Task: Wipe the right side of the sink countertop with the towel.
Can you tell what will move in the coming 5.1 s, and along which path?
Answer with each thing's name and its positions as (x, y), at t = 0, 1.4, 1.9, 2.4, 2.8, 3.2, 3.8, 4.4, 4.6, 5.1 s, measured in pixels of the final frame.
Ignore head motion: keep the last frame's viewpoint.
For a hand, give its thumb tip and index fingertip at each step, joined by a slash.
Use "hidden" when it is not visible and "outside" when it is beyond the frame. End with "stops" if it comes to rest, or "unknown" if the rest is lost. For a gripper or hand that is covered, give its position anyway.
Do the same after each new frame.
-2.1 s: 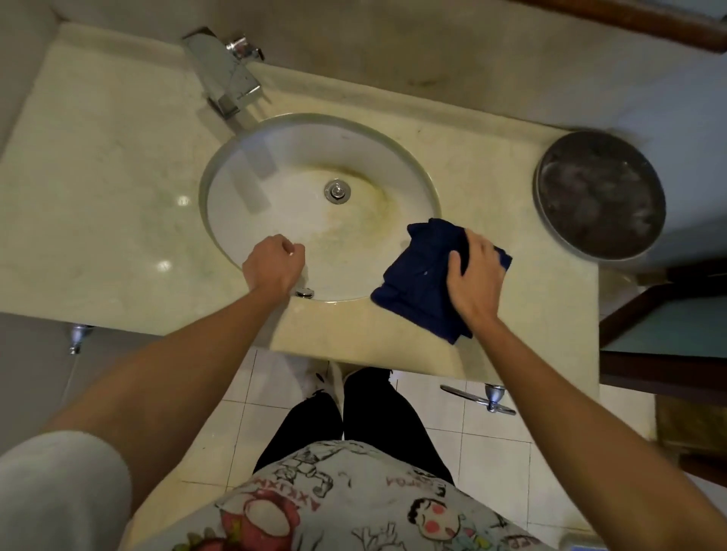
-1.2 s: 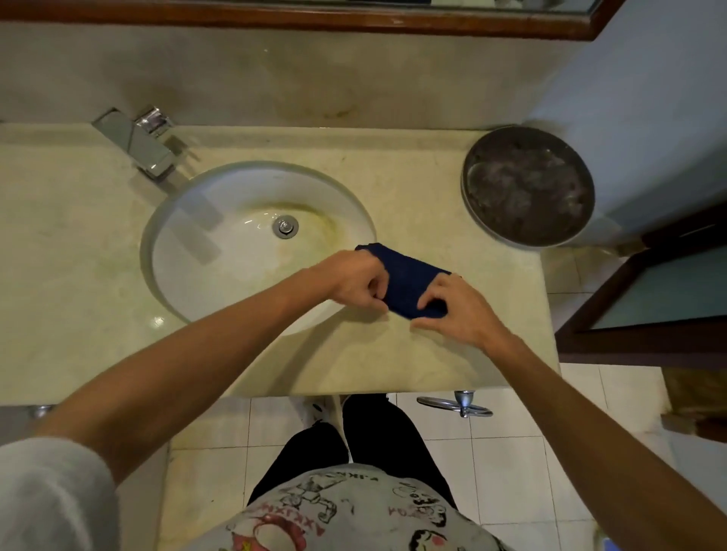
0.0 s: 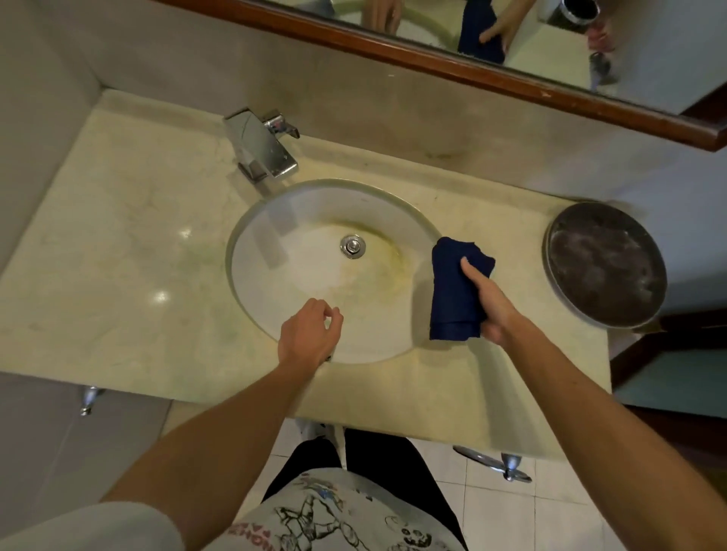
dark blue towel: (459, 290) (450, 264) (390, 363) (261, 357) (339, 390) (243, 327) (244, 201) (293, 324) (255, 278) (326, 217)
left hand: (333, 309)/(330, 321) (332, 308)/(325, 327) (323, 305)/(326, 321) (210, 283)/(228, 281) (218, 310)/(236, 307) (165, 342)/(165, 327) (231, 313)/(212, 299) stops
right hand: (456, 262)/(443, 276) (446, 270)/(459, 253) (383, 363)/(402, 360) (248, 367)/(264, 345) (335, 407)/(351, 387) (254, 344)/(252, 314) (247, 207)/(253, 187) (305, 322)/(278, 312) (264, 276)/(250, 264) (332, 213)/(333, 204)

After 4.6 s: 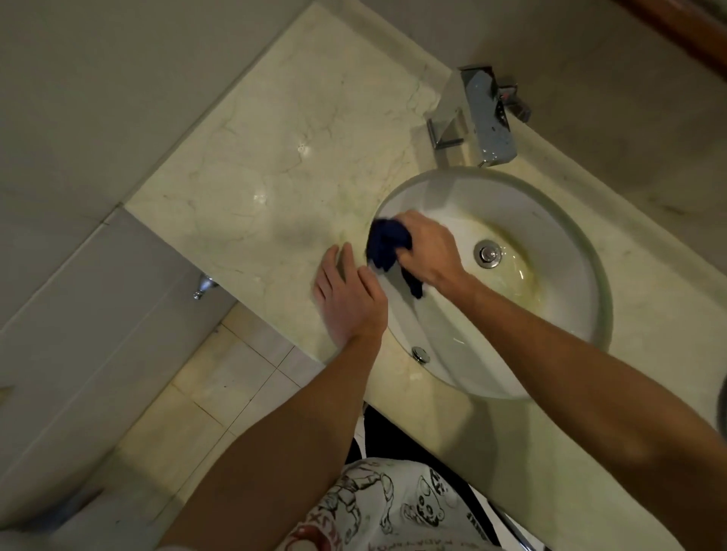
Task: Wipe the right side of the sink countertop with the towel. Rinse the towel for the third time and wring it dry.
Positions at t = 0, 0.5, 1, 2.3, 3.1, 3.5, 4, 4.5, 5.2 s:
dark blue towel: (391, 248) (489, 215) (461, 202) (467, 318) (411, 264) (455, 262) (479, 260) (522, 225) (475, 223)
left hand: (357, 270)/(343, 251) (359, 271)/(344, 251) (360, 271)/(342, 251) (364, 271)/(344, 251) (372, 267)/(346, 249) (441, 271)/(407, 238) (485, 258)/(469, 240) (457, 215)/(461, 263) (478, 216)/(482, 214)
right hand: (401, 251)/(392, 231) (500, 214)/(504, 204) (489, 191)/(465, 171) (488, 350)/(488, 320) (422, 278)/(419, 266) (459, 281)/(460, 269) (511, 260)/(468, 269) (480, 225)/(501, 211) (527, 95)/(520, 104)

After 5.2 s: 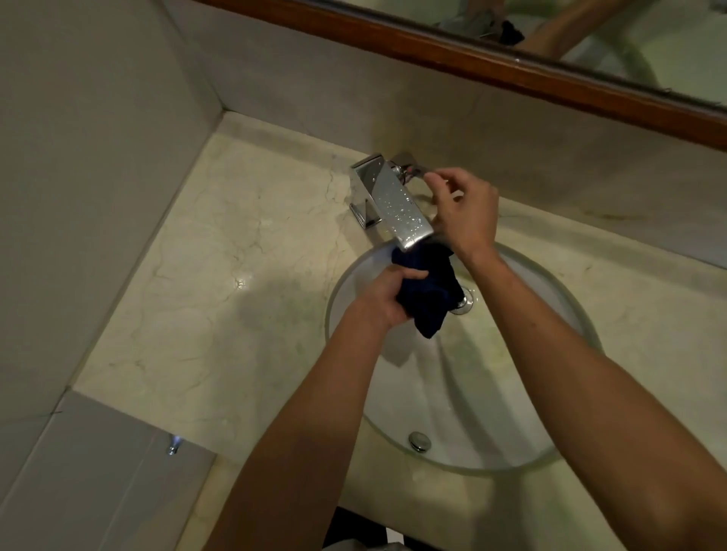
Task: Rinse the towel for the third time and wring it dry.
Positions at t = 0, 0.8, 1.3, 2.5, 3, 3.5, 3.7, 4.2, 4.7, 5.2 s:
dark blue towel: (428, 289) (414, 306) (412, 302) (412, 283) (424, 290) (476, 320) (482, 319) (461, 340) (434, 352) (475, 359)
left hand: (427, 283)/(433, 276) (413, 304)/(421, 308) (409, 288)/(413, 288) (410, 274)/(412, 281) (445, 283)/(433, 277) (480, 277)/(489, 259) (488, 279)/(486, 245) (475, 297)/(481, 295) (439, 322)/(428, 319) (455, 283)/(470, 294)
right hand: (426, 171)/(425, 175) (410, 260)/(403, 278) (415, 276)/(409, 278) (438, 180)/(440, 167) (456, 189)/(447, 182) (492, 307)/(448, 333) (489, 348)/(447, 351) (446, 349)/(448, 361) (430, 372)/(444, 371) (476, 375)/(435, 382)

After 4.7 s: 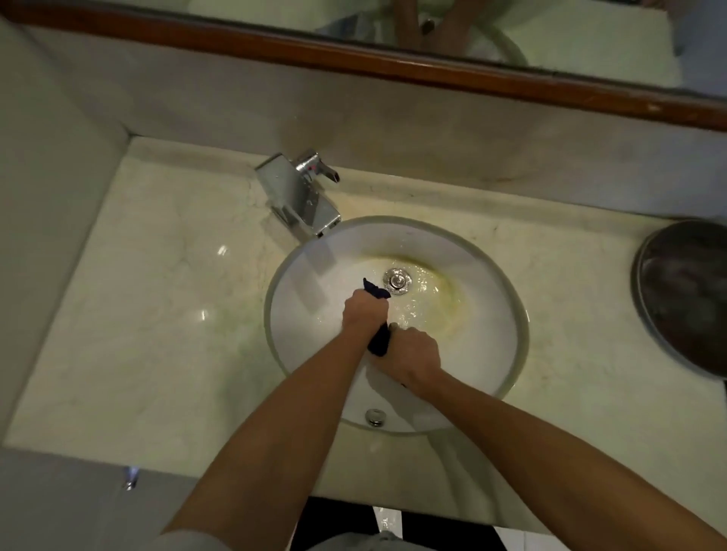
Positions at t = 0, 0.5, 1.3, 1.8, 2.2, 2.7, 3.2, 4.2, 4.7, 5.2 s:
dark blue towel: (379, 333) (395, 323) (411, 323) (392, 322) (375, 327) (379, 327) (396, 316) (378, 326) (425, 293) (444, 281)
left hand: (380, 304)/(371, 304) (370, 260)/(386, 267) (372, 240)/(382, 271) (405, 282)/(398, 288) (377, 300)/(373, 296) (384, 290)/(381, 289) (374, 261)/(391, 268) (377, 294)/(379, 297) (360, 250)/(349, 270) (440, 272)/(434, 264)
right hand: (377, 351)/(391, 347) (391, 333)/(364, 351) (406, 329)/(370, 333) (367, 343)/(383, 354) (354, 344)/(368, 357) (362, 363)/(368, 351) (393, 322)/(377, 350) (373, 343)/(382, 347) (430, 313)/(456, 293) (444, 305)/(438, 290)

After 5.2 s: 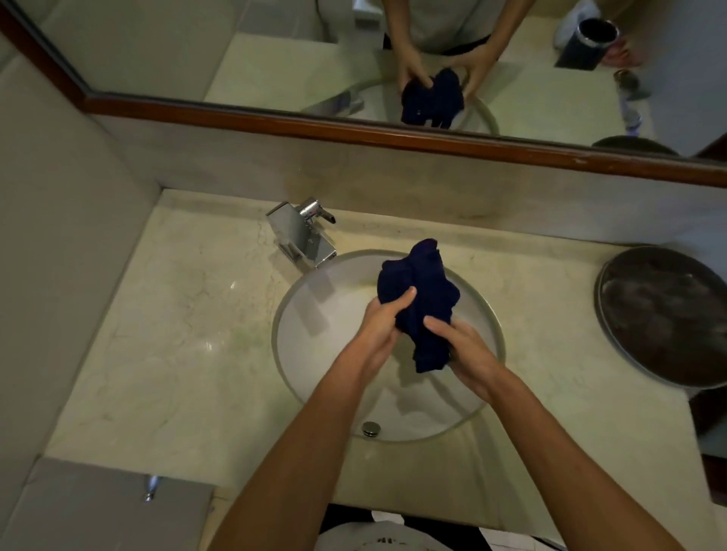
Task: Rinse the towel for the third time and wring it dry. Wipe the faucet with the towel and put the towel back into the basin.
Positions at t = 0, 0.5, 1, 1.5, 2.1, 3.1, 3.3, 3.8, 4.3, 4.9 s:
dark blue towel: (421, 302) (423, 332) (442, 339) (429, 344) (493, 427) (480, 432) (419, 452) (261, 382) (264, 272) (300, 275)
left hand: (417, 295)/(414, 288) (426, 296)/(422, 298) (433, 323)/(413, 307) (404, 368)/(407, 322) (468, 415)/(452, 410) (466, 427)/(455, 418) (403, 447)/(392, 443) (246, 380)/(235, 376) (247, 264)/(243, 252) (291, 274)/(284, 283)
right hand: (420, 321)/(417, 310) (457, 322)/(453, 320) (463, 323)/(453, 312) (437, 379)/(436, 329) (501, 397)/(507, 387) (490, 418)/(494, 404) (428, 441)/(432, 423) (277, 365)/(282, 359) (271, 258)/(294, 258) (305, 266)/(316, 261)

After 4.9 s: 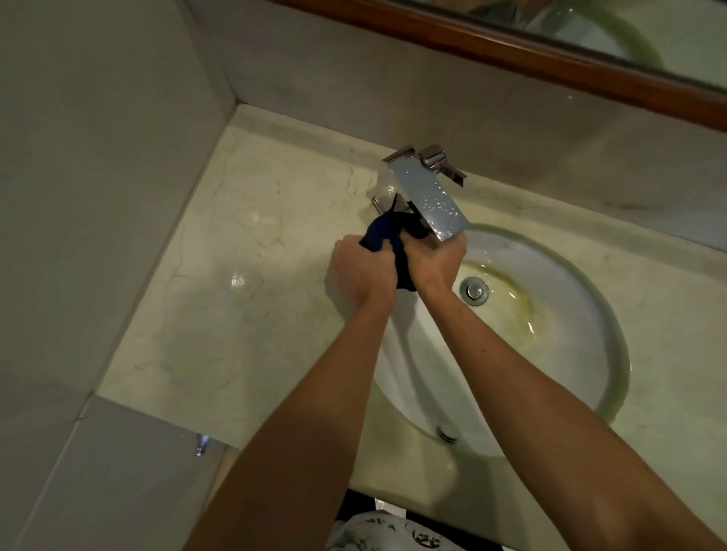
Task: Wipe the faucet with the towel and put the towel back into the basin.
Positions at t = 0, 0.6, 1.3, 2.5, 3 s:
dark blue towel: (396, 243) (447, 193) (466, 189) outside outside
left hand: (386, 240)/(374, 248) (442, 196)/(410, 198) (455, 191)/(439, 195) outside/(717, 327) outside
right hand: (405, 233)/(418, 229) (443, 172)/(449, 166) (478, 176)/(483, 186) outside outside

